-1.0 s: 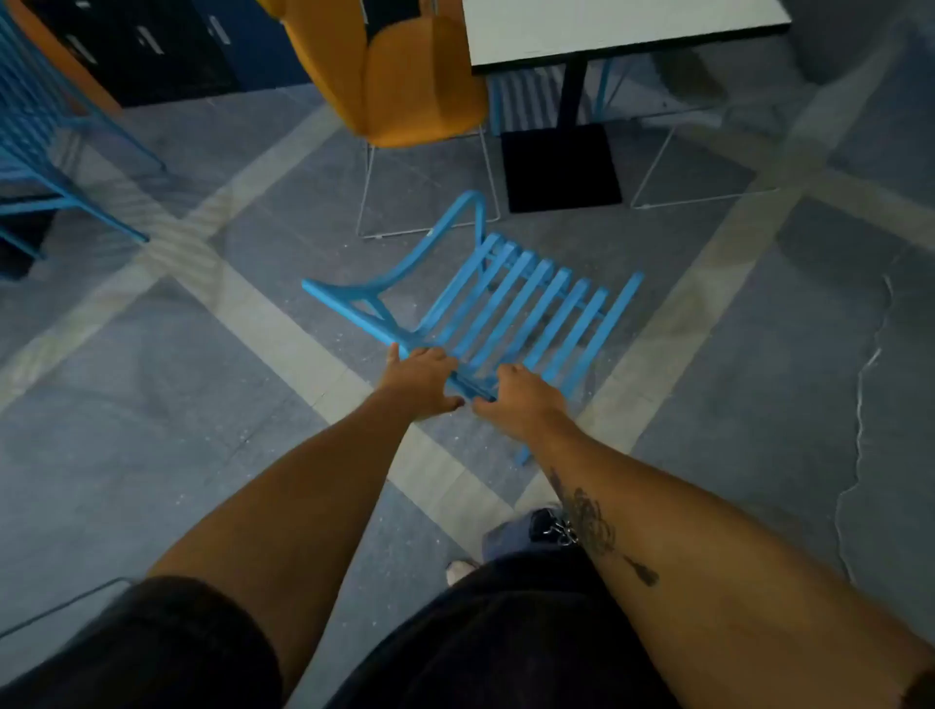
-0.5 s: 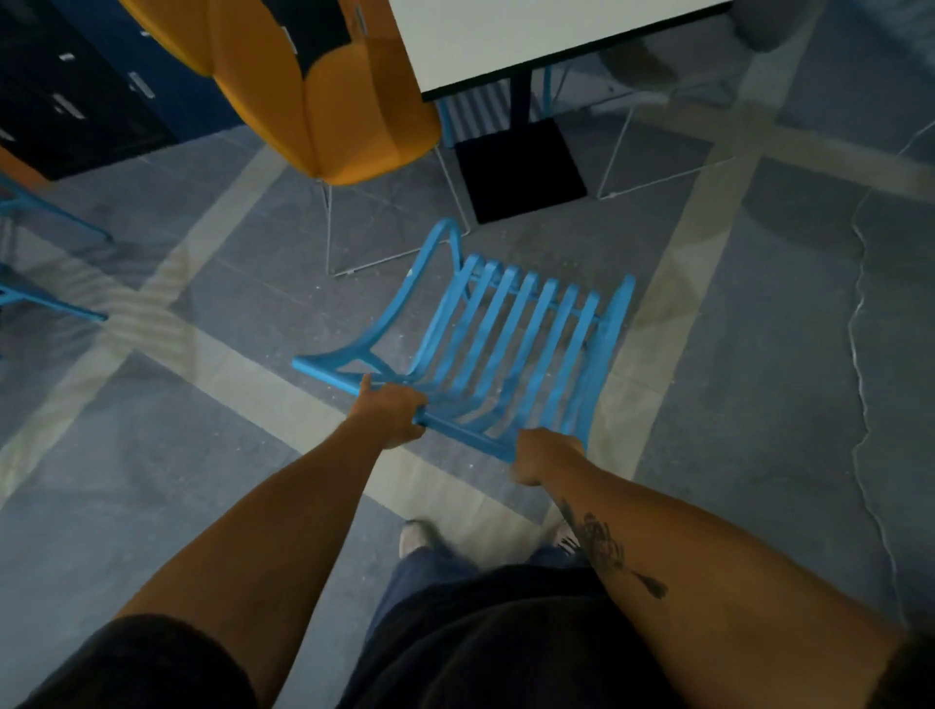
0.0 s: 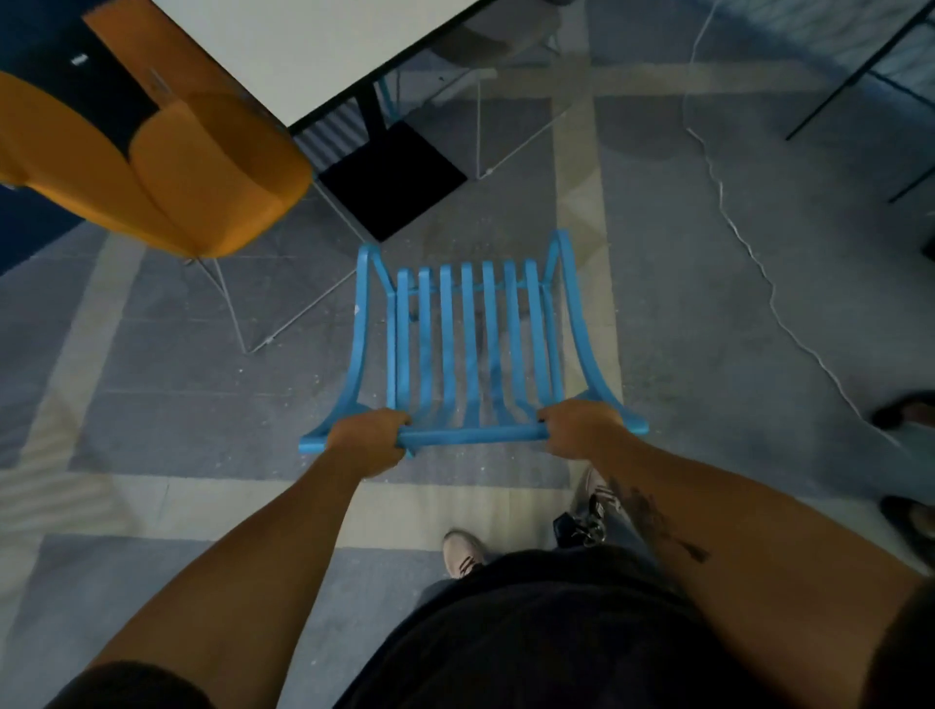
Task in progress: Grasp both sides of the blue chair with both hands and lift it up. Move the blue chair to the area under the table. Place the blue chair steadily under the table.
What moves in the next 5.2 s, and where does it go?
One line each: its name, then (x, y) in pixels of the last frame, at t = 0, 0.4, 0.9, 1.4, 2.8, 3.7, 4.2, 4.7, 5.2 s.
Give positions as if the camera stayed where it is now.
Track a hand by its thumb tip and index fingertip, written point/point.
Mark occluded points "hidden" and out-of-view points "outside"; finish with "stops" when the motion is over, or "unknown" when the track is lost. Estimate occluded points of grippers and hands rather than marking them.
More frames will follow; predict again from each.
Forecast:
blue slatted armchair: (470, 351) (462, 351) (487, 335) (543, 283) (562, 120) (538, 111) (528, 106) (503, 73) (501, 68)
left hand: (401, 444)/(407, 431) (385, 441)/(390, 430) (419, 426)/(425, 421) (496, 375)/(492, 371) (563, 200)/(560, 201) (541, 191)/(536, 188) (536, 184)/(528, 181) (494, 149)/(489, 149) (515, 142)/(486, 162)
right hand: (557, 437)/(546, 425) (572, 427)/(564, 419) (605, 400)/(580, 396) (664, 327)/(636, 327) (669, 117)/(645, 133) (644, 112)/(617, 130) (635, 106)/(607, 123) (600, 74)/(582, 90) (570, 55)/(584, 81)

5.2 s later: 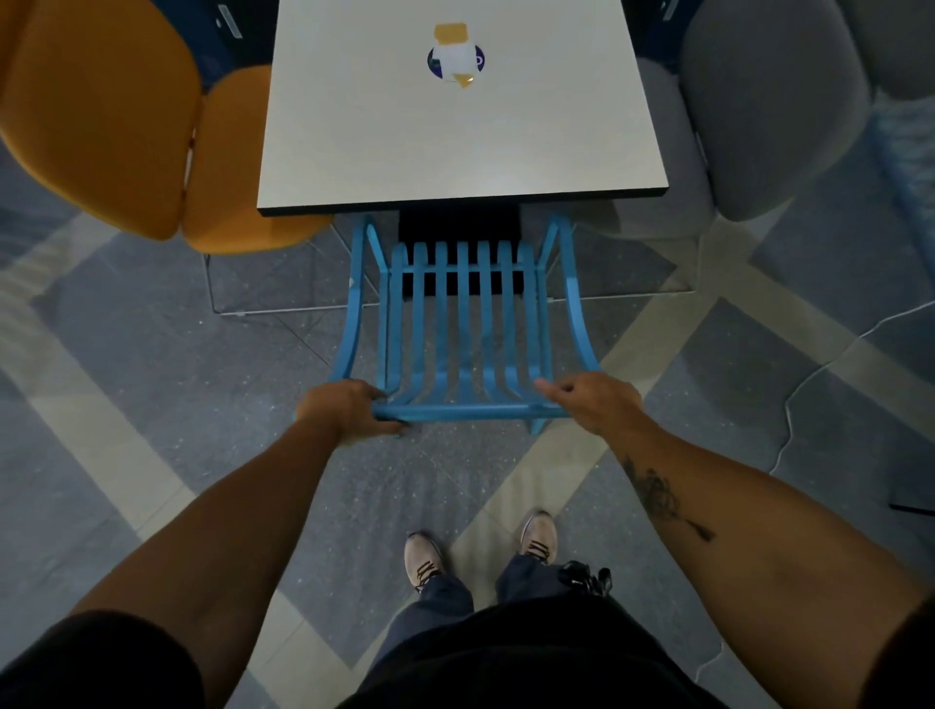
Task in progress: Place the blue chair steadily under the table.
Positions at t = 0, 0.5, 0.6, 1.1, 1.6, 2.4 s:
blue slatted armchair: (465, 329) (464, 334) (462, 338) (464, 325) (458, 310) (456, 308)
left hand: (405, 427)/(383, 408) (331, 402)/(332, 405) (333, 405)/(333, 409) (323, 374)/(324, 380) stops
right hand: (532, 386)/(561, 400) (606, 398)/(608, 399) (605, 399)/(610, 398) (600, 403)/(604, 403) (601, 370)/(607, 369) (594, 367)/(600, 370)

